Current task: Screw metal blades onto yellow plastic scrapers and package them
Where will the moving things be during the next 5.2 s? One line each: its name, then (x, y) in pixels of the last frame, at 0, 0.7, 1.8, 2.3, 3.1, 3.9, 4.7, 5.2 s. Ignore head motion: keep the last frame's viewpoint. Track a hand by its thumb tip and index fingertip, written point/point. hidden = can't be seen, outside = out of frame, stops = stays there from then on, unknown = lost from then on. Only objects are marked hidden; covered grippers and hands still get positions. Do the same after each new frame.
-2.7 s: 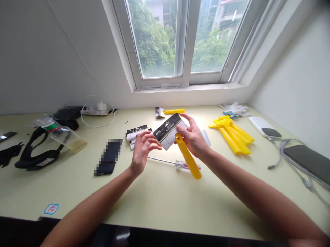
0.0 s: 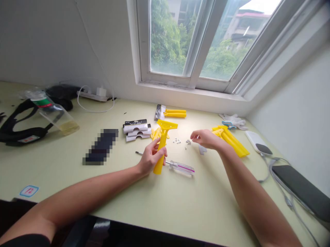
yellow plastic scraper body: (162, 145) (166, 149) (168, 154) (172, 157) (171, 165) (154, 184) stops
metal scraper blade: (202, 148) (201, 144) (205, 136) (186, 141) (187, 147) (170, 156) stops
yellow plastic clamp plate: hidden hidden hidden hidden hidden hidden (163, 131) (184, 132)
left hand: (166, 149)/(166, 143) (170, 156)/(170, 148) (172, 162)/(173, 151) (175, 168)/(175, 156) (176, 174)/(174, 166) (170, 152)/(168, 161) stops
right hand: (195, 139)/(193, 141) (201, 143)/(202, 134) (203, 139)/(207, 140) (185, 142)/(189, 142) (186, 150)/(187, 150) (168, 158)/(171, 156) (164, 135)/(166, 134) (185, 137)/(184, 135)

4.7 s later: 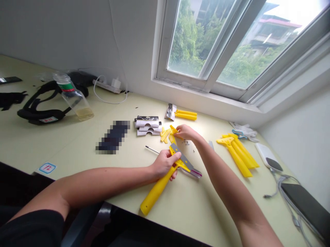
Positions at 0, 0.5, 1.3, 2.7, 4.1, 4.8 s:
metal scraper blade: (181, 156) (183, 157) (180, 151) (185, 157) (188, 167) (187, 163)
yellow plastic clamp plate: (174, 130) (199, 135) (186, 153) (182, 158) (184, 165) (184, 164)
left hand: (184, 152)/(179, 161) (185, 153)/(180, 161) (177, 149)/(183, 160) (187, 160)/(182, 161) (188, 165)/(183, 166) (187, 166)/(185, 168)
right hand: (174, 135)/(176, 134) (200, 140)/(197, 138) (188, 153)/(181, 140) (185, 155)/(185, 158) (182, 156)/(181, 159) (180, 157)/(177, 153)

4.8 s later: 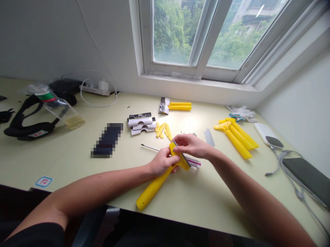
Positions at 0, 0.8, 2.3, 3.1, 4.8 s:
yellow plastic scraper body: (160, 179) (162, 153) (167, 147) (163, 151) (159, 155)
metal scraper blade: (182, 154) (186, 149) (189, 148) (185, 150) (181, 151)
yellow plastic clamp plate: (179, 156) (183, 149) (185, 148) (182, 151) (177, 151)
left hand: (182, 157)/(181, 160) (172, 153)/(181, 149) (175, 145)/(182, 144) (170, 152)/(183, 153) (166, 156)/(175, 154)
right hand: (174, 150)/(172, 146) (180, 140)/(180, 139) (183, 137)/(182, 137) (180, 139)/(178, 134) (208, 181)/(198, 168)

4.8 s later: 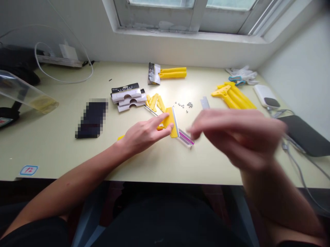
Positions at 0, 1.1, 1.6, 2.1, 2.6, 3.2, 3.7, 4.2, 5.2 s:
yellow plastic scraper body: (151, 130) (146, 133) (147, 136) (148, 138) (149, 140) (149, 140) (150, 133) (150, 127) (148, 126)
metal scraper blade: (176, 122) (161, 106) (162, 109) (166, 113) (167, 115) (165, 113) (167, 106) (162, 98) (156, 98)
yellow plastic clamp plate: (172, 123) (160, 110) (161, 113) (165, 117) (165, 118) (163, 116) (165, 110) (160, 102) (156, 102)
screwdriver with clear purple handle: (174, 128) (174, 128) (174, 128) (174, 128) (174, 128) (174, 128) (174, 128) (174, 128) (216, 102)
small metal screw: hidden hidden (190, 113) (183, 114) (177, 124) (174, 121) (173, 117) (168, 105) (163, 109)
left hand: (160, 129)/(169, 127) (162, 123)/(160, 112) (164, 124)/(162, 114) (168, 129)/(166, 118) (169, 130)/(168, 118) (170, 129)/(166, 119) (171, 124)/(168, 114) (166, 113)/(162, 104) (163, 111)/(157, 104)
right hand: (207, 148)/(195, 136) (189, 112)/(186, 113) (190, 112)/(192, 113) (185, 115)/(178, 114) (179, 123)/(179, 124) (177, 123)/(173, 122) (174, 118)/(175, 116) (175, 106)/(175, 98) (259, 83)/(257, 88)

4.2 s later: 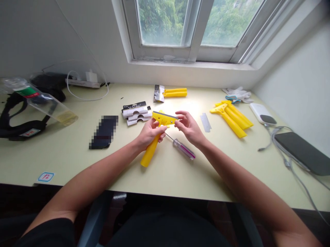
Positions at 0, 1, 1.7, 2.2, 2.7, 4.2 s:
screwdriver with clear purple handle: (175, 141) (210, 120) (210, 119) (211, 118) (209, 120) (216, 119)
small metal screw: (171, 121) (166, 125) (165, 124) (165, 124) (165, 126) hidden
right hand: (176, 122)/(177, 116) (242, 107)/(243, 110) (241, 107)/(241, 110) (243, 105)/(241, 109) (237, 106)/(237, 110) (246, 108)/(248, 109)

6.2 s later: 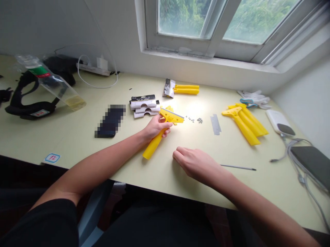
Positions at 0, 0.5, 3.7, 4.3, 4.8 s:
yellow plastic scraper body: (159, 135) (164, 142) stops
metal scraper blade: (173, 113) (182, 120) (174, 116) (167, 113) (169, 113)
yellow plastic clamp plate: (172, 116) (180, 124) (173, 120) (167, 116) (168, 117)
screwdriver with clear purple handle: (219, 165) (224, 149) (224, 110) (221, 110) (224, 109)
small metal screw: (181, 140) (190, 133) (183, 123) (175, 119) (176, 120)
left hand: (176, 125)/(172, 118) (182, 134)/(180, 125) (180, 129)/(176, 122) (175, 124)/(169, 119) (176, 125)/(171, 119)
right hand: (185, 158)/(182, 162) (195, 137)/(193, 139) (274, 97)/(261, 72) (245, 103)/(250, 84) (244, 108)/(255, 83)

